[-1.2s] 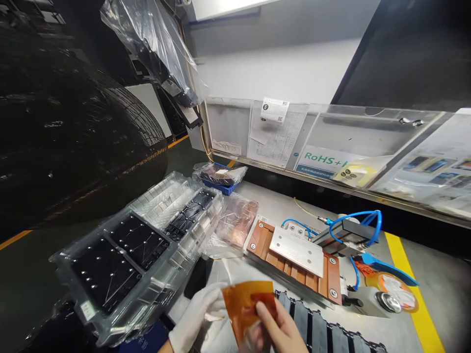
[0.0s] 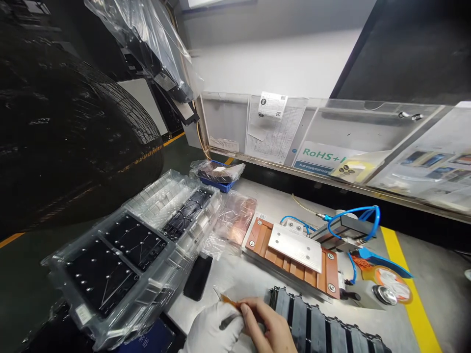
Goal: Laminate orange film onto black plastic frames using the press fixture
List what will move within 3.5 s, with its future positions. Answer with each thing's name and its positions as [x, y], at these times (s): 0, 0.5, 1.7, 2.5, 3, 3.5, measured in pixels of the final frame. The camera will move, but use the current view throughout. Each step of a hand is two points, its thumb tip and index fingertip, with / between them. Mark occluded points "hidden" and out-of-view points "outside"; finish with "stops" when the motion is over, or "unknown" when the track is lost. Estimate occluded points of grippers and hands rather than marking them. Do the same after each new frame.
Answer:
orange film sheet: [231, 303] [239, 308] hidden [299, 307] [306, 258] [298, 246]
left hand: [245, 313]/[245, 326] [245, 317]/[243, 327] [224, 275]/[225, 262] [268, 283]/[268, 290] [278, 240]/[272, 246] [273, 233]/[270, 236]
right hand: [244, 306]/[237, 312] [251, 303]/[249, 305] unknown

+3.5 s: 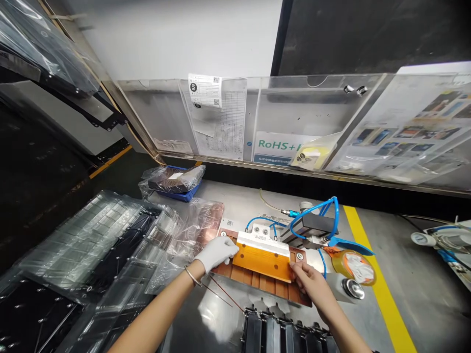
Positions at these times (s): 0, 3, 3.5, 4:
black plastic frame: hidden [262, 288] [264, 264] [264, 262]
left hand: [237, 249]/[232, 254] [255, 302]/[253, 295] [262, 294]/[263, 290] [274, 284]/[275, 255]

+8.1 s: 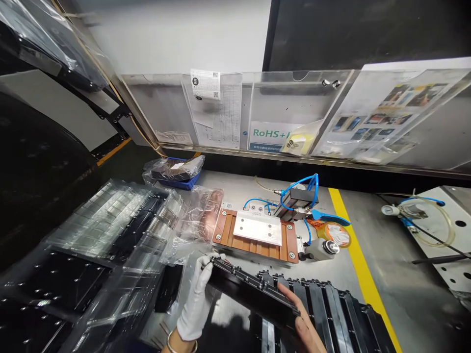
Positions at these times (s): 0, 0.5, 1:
black plastic frame: [252, 292] [260, 297] [263, 299]
left hand: [211, 276]/[216, 259] [238, 312]/[241, 299] [239, 299]/[252, 289]
right hand: [299, 313]/[279, 287] [291, 317]/[283, 294] [291, 321]/[285, 299]

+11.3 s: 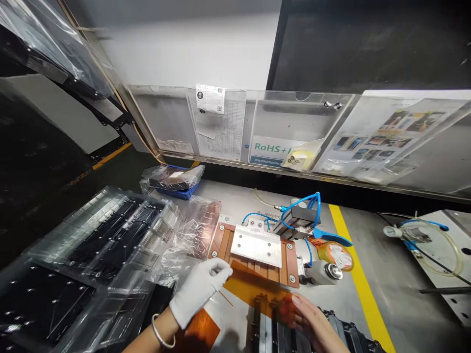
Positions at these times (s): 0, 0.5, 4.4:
orange film sheet: [258, 292] [259, 251] hidden
left hand: [229, 270]/[231, 277] [233, 242]/[228, 248] [258, 268]/[260, 255]
right hand: [290, 294]/[282, 301] [281, 248]/[289, 264] [315, 305]/[307, 290]

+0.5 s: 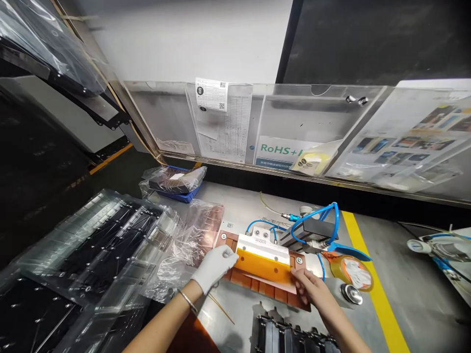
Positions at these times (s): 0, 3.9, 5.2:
black plastic frame: hidden [265, 264] [260, 339]
left hand: [236, 256]/[230, 263] [264, 290]/[266, 273] unknown
right hand: [291, 266]/[299, 284] [332, 339]/[321, 316] outside/[306, 352]

